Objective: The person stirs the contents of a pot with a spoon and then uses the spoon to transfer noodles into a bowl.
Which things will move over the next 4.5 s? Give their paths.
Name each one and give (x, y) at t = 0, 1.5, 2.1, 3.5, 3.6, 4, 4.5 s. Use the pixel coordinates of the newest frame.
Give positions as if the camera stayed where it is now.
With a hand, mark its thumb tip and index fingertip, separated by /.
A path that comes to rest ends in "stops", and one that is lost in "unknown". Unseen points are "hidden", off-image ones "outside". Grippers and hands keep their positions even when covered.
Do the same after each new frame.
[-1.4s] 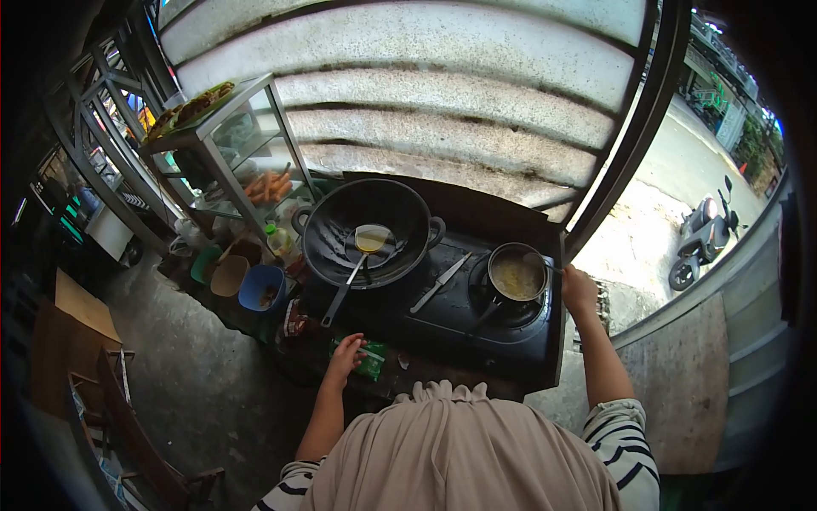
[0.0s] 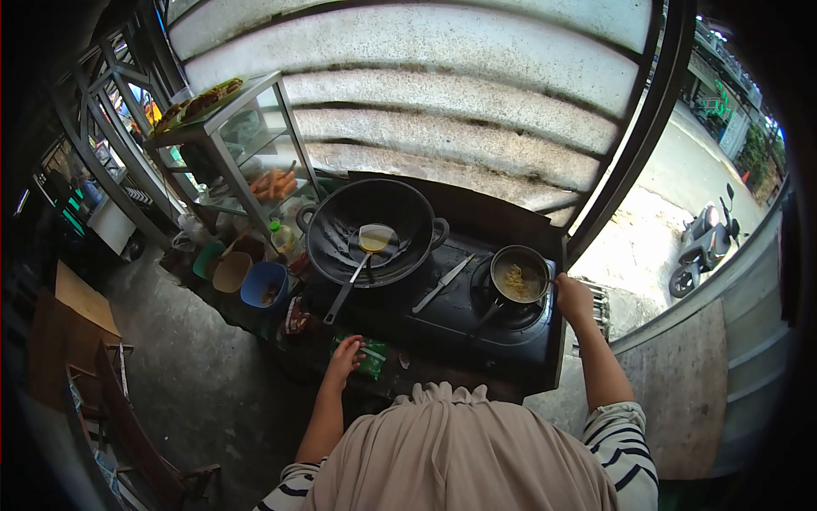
metal spoon: (541, 280) (541, 277) (539, 283) (532, 265) (532, 285) (542, 267) (395, 235)
left hand: (356, 343)/(361, 338) (356, 340)/(361, 337) (357, 342)/(361, 337) (335, 354)/(339, 349) (324, 355)/(329, 351) (278, 360)/(284, 356) (216, 359)/(223, 356)
right hand: (560, 284)/(563, 286) (561, 283)/(558, 291) (559, 288)/(557, 294) (555, 281)/(552, 282) (555, 281)/(553, 281) (555, 288)/(553, 287) (401, 286)/(400, 274)

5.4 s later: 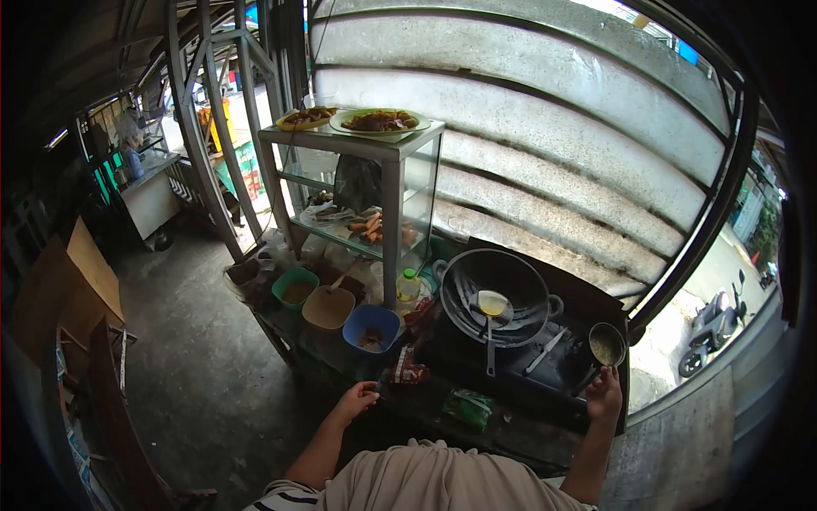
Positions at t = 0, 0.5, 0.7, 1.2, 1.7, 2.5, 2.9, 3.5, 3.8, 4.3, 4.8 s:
metal spoon: (605, 359) (645, 344) (645, 348) (634, 355) (625, 350) (630, 338) (640, 353) (617, 353) (616, 352) (619, 351) (644, 348)
steel kitchen knife: (546, 350) (546, 350) (546, 350) (546, 350) (546, 350) (546, 350) (549, 348) (551, 349) (551, 349) (556, 347) (563, 349)
left hand: (377, 393)/(375, 386) (485, 402)/(481, 404) (516, 403)/(514, 406) (515, 404)/(512, 404) (515, 398)/(513, 397) (546, 373)/(545, 360) (548, 377)/(544, 369) (532, 416)/(535, 407) (527, 415)/(528, 406) (549, 387)/(551, 372) (543, 392)/(543, 372)
right hand: (612, 369)/(612, 365) (644, 367)/(642, 364) (649, 368)/(647, 366) (640, 366)/(637, 373) (635, 361)/(632, 369) (637, 354)/(632, 361) (644, 369)/(638, 376) (629, 364)/(628, 362) (622, 364)/(622, 365) (627, 366)/(626, 366) (658, 358)/(653, 361)

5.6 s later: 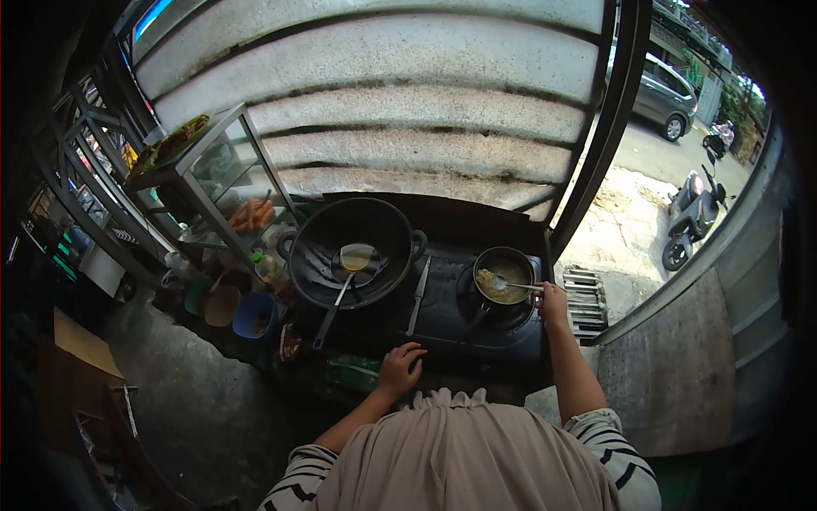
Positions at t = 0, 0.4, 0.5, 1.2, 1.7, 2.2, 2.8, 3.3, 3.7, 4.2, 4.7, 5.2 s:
metal spoon: (520, 286) (520, 284) (517, 289) (525, 274) (514, 292) (521, 276) (521, 292) (520, 273) (526, 284) (517, 296) (537, 267) (519, 293)
left hand: (421, 363)/(422, 352) (394, 368)/(398, 362) (389, 366)/(393, 361) (376, 363)/(379, 359) (377, 363)/(380, 358) (374, 362)/(377, 358) stops
right hand: (545, 282)/(536, 284) (540, 280)/(537, 280) (534, 282)/(532, 283) (549, 276)/(542, 275) (528, 285)/(525, 285) (547, 274)/(539, 278) (534, 285)/(537, 288) (542, 276)/(544, 283) (540, 285)/(540, 280) (533, 297)/(532, 301) (550, 269)/(552, 272) (532, 282)/(539, 287)

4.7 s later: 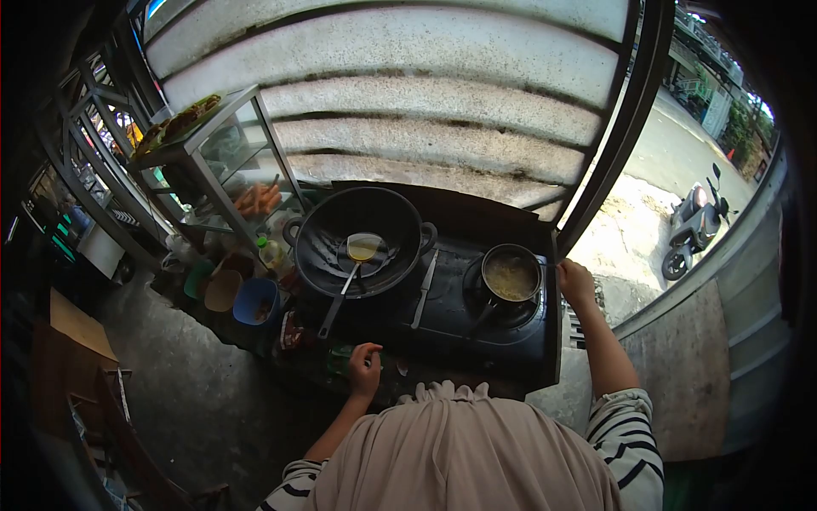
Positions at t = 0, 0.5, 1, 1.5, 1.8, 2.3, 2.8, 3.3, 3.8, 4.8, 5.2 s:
metal spoon: (546, 266) (527, 291) (528, 275) (529, 291) (519, 287) (535, 290) (518, 288) (534, 281) (538, 273) (522, 292) (529, 281)
left hand: (375, 353)/(378, 349) (376, 354)/(379, 350) (377, 354)/(381, 350) (378, 355)/(381, 351) (377, 357)/(380, 353) (377, 353)/(381, 349) (378, 350)/(382, 346) (340, 321)/(340, 312) (301, 320)/(292, 308) (302, 316)/(308, 305) (305, 314)/(310, 304)
right hand: (559, 269)/(561, 271) (541, 280)/(547, 286) (553, 274)/(553, 288) (543, 286)/(548, 294) (545, 284)/(546, 299) (545, 281)/(552, 288) (544, 289)/(543, 301) (556, 289)/(555, 302) (564, 283)/(562, 296) (540, 287)/(543, 301) (551, 281)/(550, 294)

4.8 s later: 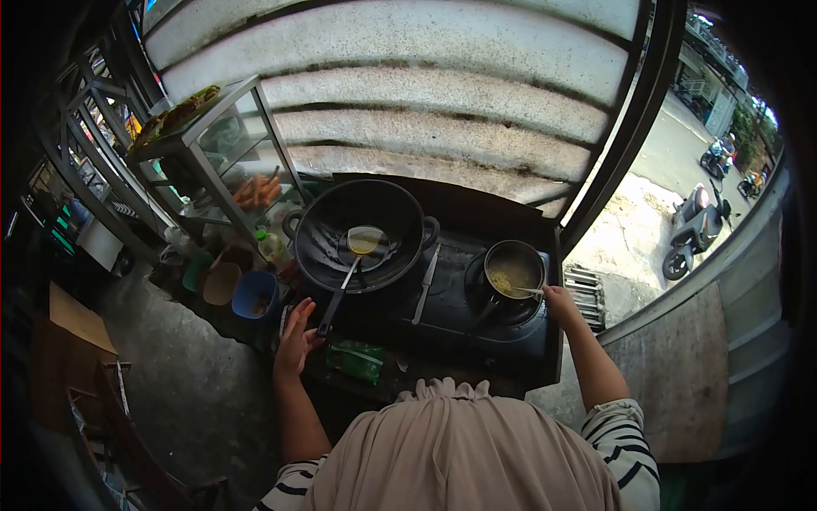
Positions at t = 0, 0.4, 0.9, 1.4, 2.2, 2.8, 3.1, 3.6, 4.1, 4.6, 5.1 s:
metal spoon: (525, 290) (532, 278) (538, 282) (522, 278) (527, 289) (541, 278) (526, 291) (541, 268) (526, 290) (525, 282) (538, 280)
right hand: (543, 285)/(545, 299) (554, 279)/(553, 292) (550, 281)/(557, 287) (546, 280)/(545, 293) (543, 285)/(545, 297) (556, 278)/(561, 287) (542, 286)/(547, 297) (561, 273)/(564, 283) (542, 286)/(544, 297) (552, 285)/(552, 296) (555, 278)/(565, 286)

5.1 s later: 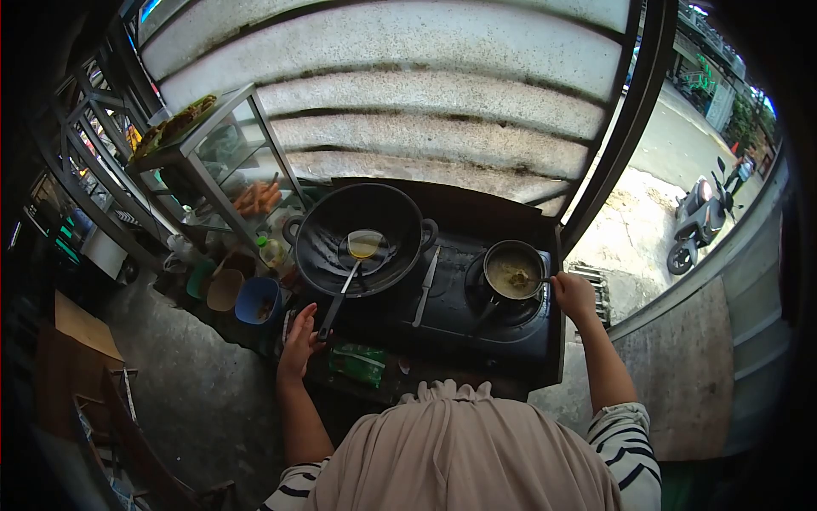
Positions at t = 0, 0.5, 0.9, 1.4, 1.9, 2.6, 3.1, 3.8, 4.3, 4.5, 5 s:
metal spoon: (537, 280) (533, 272) (540, 264) (543, 270) (530, 277) (518, 284) (512, 281) (523, 289) (419, 319) (411, 317) (422, 322)
left hand: (308, 317)/(313, 306) (305, 318)/(310, 307) (297, 323)/(303, 311) (287, 330)/(292, 317) (291, 331)/(297, 318) (289, 327)/(296, 315) (279, 314)/(289, 304) (235, 300)/(247, 293) (267, 314)/(281, 309) (272, 313)/(286, 308) (275, 311)/(289, 306)
right hand: (554, 278)/(564, 285) (544, 275)/(553, 278) (566, 255)/(568, 264) (559, 265)/(559, 270) (536, 260)/(544, 262) (532, 282)/(542, 289) (533, 283)/(543, 289) (544, 302)/(536, 315) (411, 347)/(406, 356) (402, 346)/(401, 356) (415, 356)/(412, 366)

